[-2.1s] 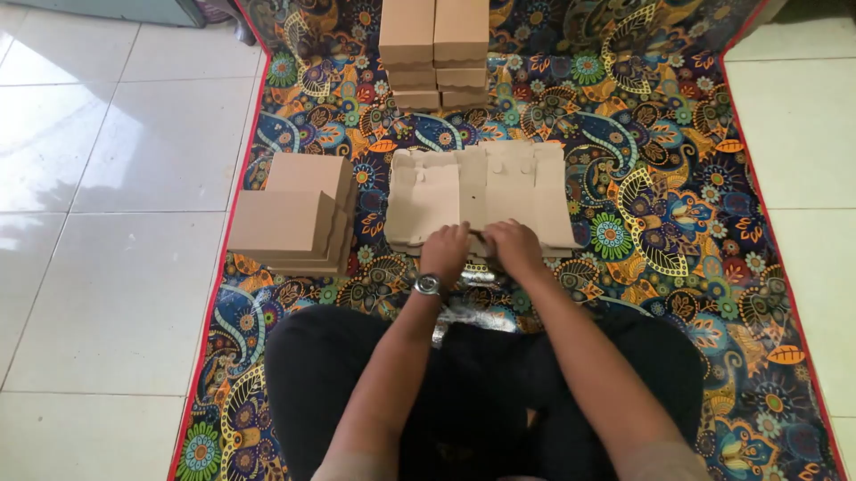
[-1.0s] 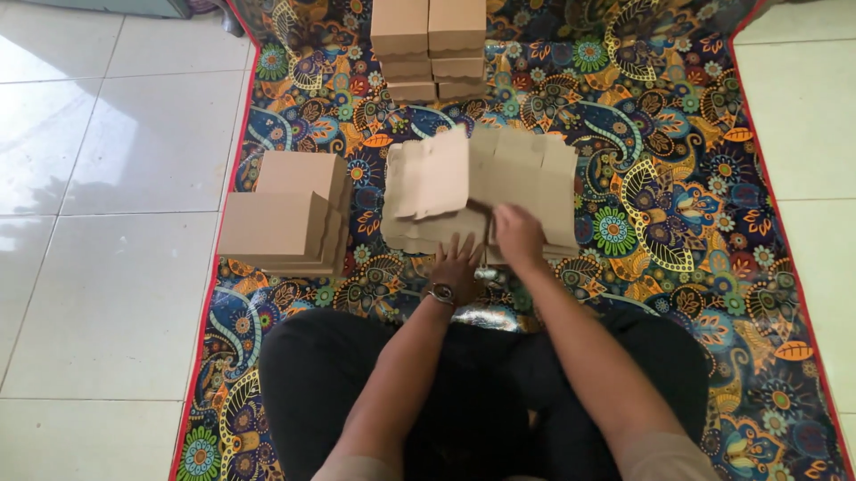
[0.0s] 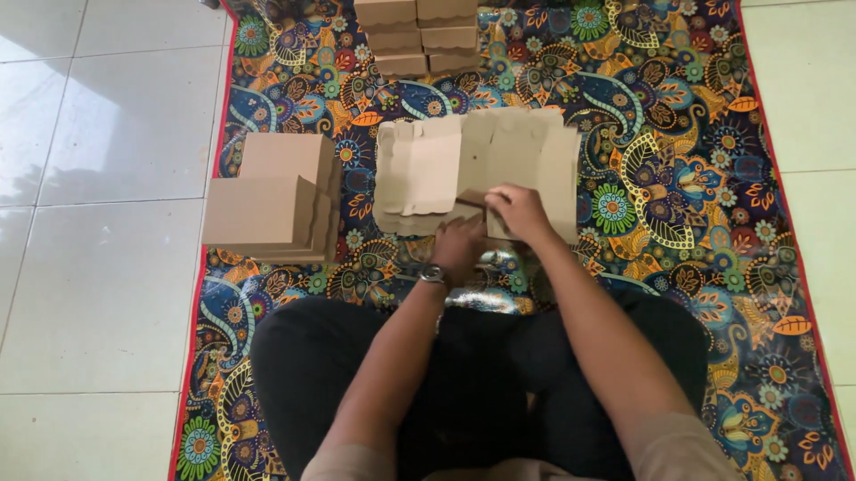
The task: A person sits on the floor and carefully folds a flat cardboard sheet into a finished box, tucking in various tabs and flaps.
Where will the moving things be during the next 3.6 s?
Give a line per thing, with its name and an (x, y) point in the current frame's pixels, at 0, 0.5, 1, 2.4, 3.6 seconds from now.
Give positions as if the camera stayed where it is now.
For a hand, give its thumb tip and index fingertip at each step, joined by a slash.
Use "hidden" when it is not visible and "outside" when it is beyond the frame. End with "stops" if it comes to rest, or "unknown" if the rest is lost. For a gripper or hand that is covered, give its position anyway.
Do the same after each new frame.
flat die-cut cardboard box sheet: (473, 167) (474, 179) (473, 181) (469, 185) (463, 153)
left hand: (487, 252)/(488, 228) (478, 239)/(480, 238) (482, 235)/(481, 236) (479, 225)/(484, 225) (489, 262)/(495, 239)
right hand: (487, 198)/(486, 196) (487, 226)/(496, 200) (498, 229)/(500, 233) (507, 218)/(512, 225) (529, 163)/(539, 164)

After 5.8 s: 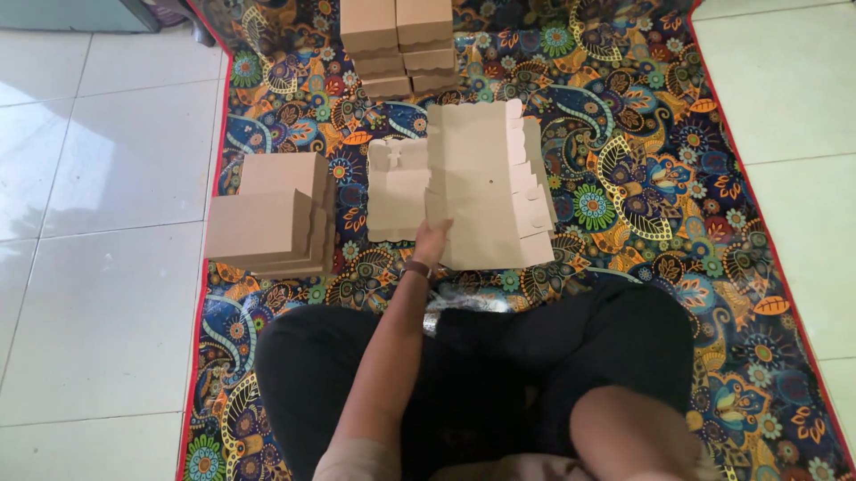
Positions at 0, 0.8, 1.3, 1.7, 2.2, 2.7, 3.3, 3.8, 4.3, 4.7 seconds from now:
flat die-cut cardboard box sheet: (481, 184) (463, 181) (462, 174) (459, 178) (459, 162) (458, 169) (459, 171) (455, 181) (457, 188) (459, 191)
left hand: (454, 219)/(435, 216) (429, 227)/(416, 215) (422, 229)/(406, 226) (443, 243)/(444, 242) (447, 248)/(445, 238) (442, 254)/(439, 244) (427, 224)/(408, 216) (437, 223)/(435, 206) (464, 246)/(462, 234) (451, 229)/(450, 228)

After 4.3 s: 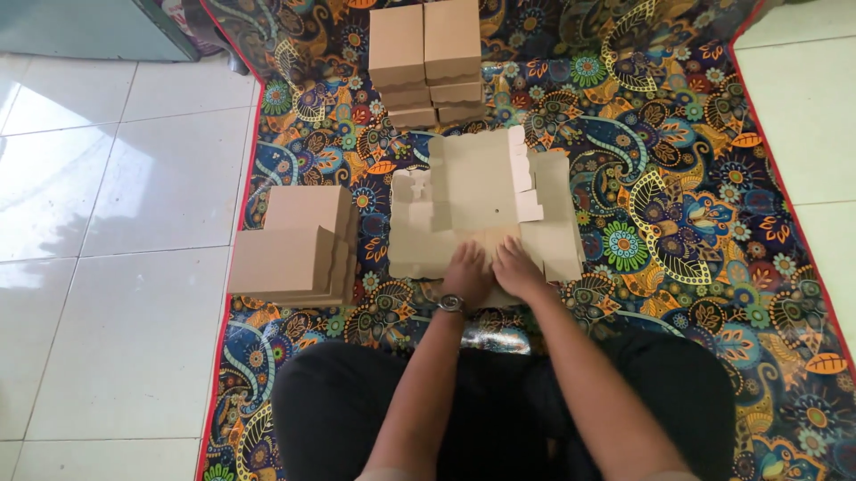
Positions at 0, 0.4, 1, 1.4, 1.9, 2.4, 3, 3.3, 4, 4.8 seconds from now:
flat die-cut cardboard box sheet: (481, 214) (483, 217) (488, 225) (487, 230) (479, 250) (484, 254) (479, 254) (484, 244) (487, 276) (487, 275)
left hand: (487, 272)/(486, 260) (474, 256)/(473, 254) (467, 236)/(446, 221) (470, 254)/(459, 225) (466, 268)/(461, 253) (465, 265)/(460, 269) (467, 264)/(455, 252) (454, 248)/(455, 249) (460, 267)/(453, 237) (460, 249)/(462, 243)
right hand: (492, 258)/(496, 245) (508, 247)/(505, 242) (520, 229)/(540, 224) (509, 246)/(527, 224) (503, 266)/(503, 241) (508, 251)/(507, 238) (490, 257)/(494, 255) (511, 239)/(507, 236) (512, 256)/(512, 237) (501, 238)/(502, 239)

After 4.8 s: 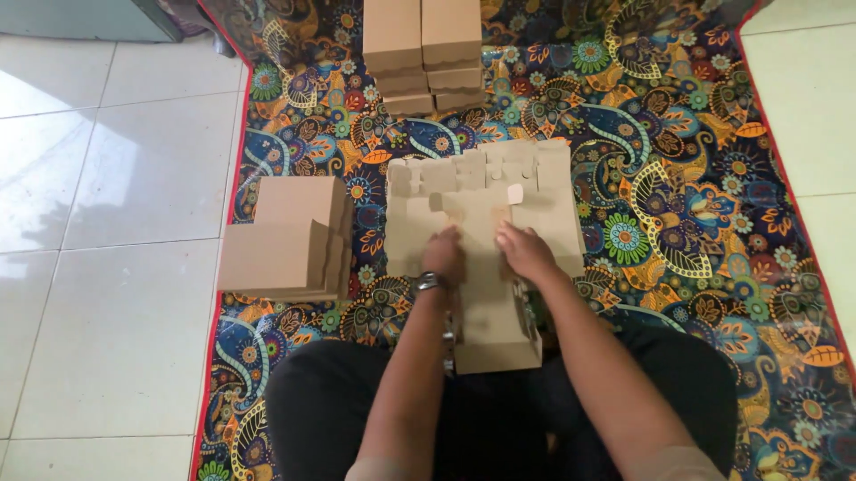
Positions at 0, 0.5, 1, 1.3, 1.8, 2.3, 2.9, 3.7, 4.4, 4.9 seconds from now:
flat die-cut cardboard box sheet: (487, 277) (483, 283) (489, 292) (482, 278) (494, 239) (496, 241) (499, 230) (498, 241) (491, 233) (489, 232)
left hand: (459, 248)/(461, 242) (453, 226)/(450, 214) (461, 240)/(459, 218) (446, 239)/(444, 207) (468, 281)/(474, 240) (455, 306)/(470, 283) (453, 294)/(446, 283) (456, 288)/(449, 279) (453, 295)/(448, 288) (464, 292)/(458, 266)
right hand: (503, 240)/(504, 240) (503, 242)/(513, 208) (505, 237)/(509, 219) (514, 242)/(518, 205) (517, 221)/(525, 206) (516, 351)/(502, 291) (514, 312)/(522, 308) (532, 304)/(521, 287) (529, 292)/(521, 284) (525, 288)/(518, 277)

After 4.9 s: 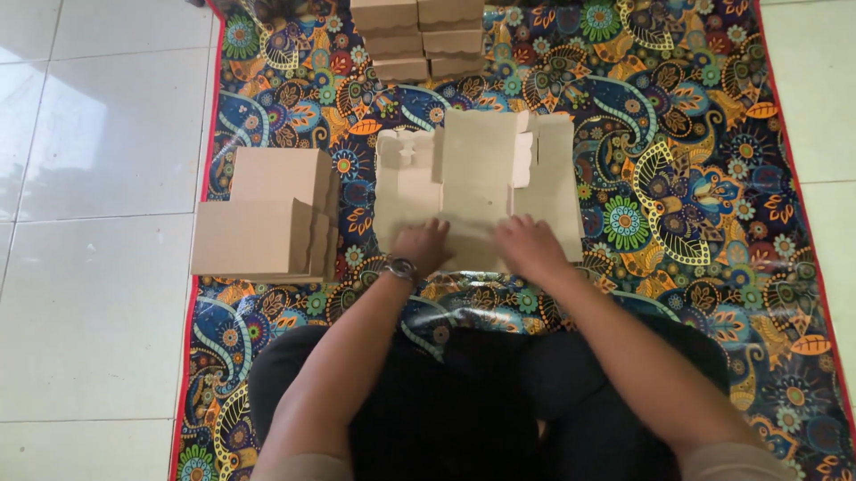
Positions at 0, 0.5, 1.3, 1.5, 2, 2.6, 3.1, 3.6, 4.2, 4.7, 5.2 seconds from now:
flat die-cut cardboard box sheet: (476, 196) (481, 200) (474, 202) (471, 202) (474, 210) (469, 206) (471, 200) (470, 194) (468, 206) (471, 222) (472, 235)
left hand: (449, 259)/(443, 231) (453, 254)/(455, 235) (451, 267)/(452, 233) (450, 261)/(448, 257) (447, 259)/(451, 249) (425, 217)/(406, 198) (450, 246)/(460, 216) (451, 243)/(459, 212) (443, 238)/(443, 189) (464, 277)/(469, 234) (462, 290)/(474, 243)
right hand: (511, 255)/(504, 244) (505, 278)/(497, 256) (502, 259)/(496, 241) (505, 248)/(497, 246) (527, 261)/(514, 254) (520, 217)/(540, 189) (509, 233)/(500, 213) (497, 240)/(490, 215) (497, 224)/(496, 209) (519, 180)/(522, 166) (495, 170)/(494, 156)

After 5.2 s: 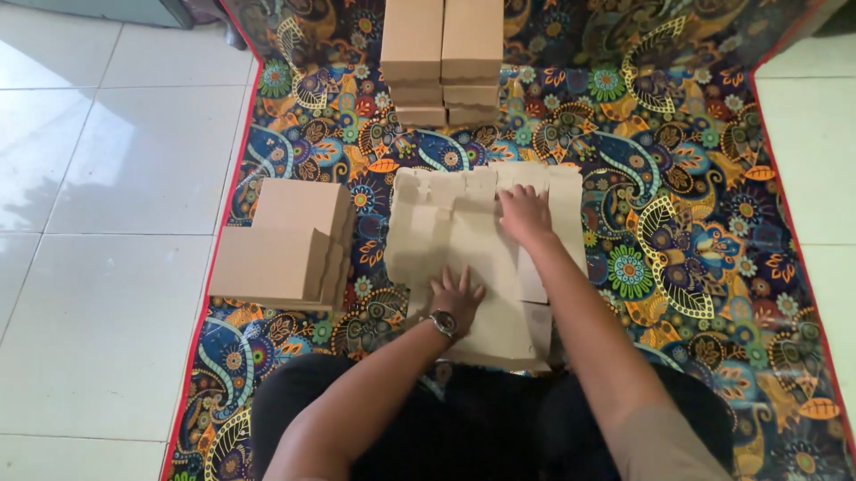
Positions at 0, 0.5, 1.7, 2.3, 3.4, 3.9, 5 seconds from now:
flat die-cut cardboard box sheet: (479, 278) (485, 295) (483, 311) (490, 289) (485, 301) (484, 299) (507, 251)
left hand: (466, 333)/(480, 286) (469, 334)/(470, 273) (452, 320)/(448, 272) (465, 267)/(469, 229) (461, 275)/(461, 224) (461, 271)/(457, 236) (452, 270)/(435, 259)
right hand: (504, 216)/(504, 203) (509, 254)/(510, 247) (512, 304)/(488, 290) (517, 229)/(497, 214) (522, 229)/(520, 227) (516, 245)/(512, 242) (479, 338)/(483, 306)

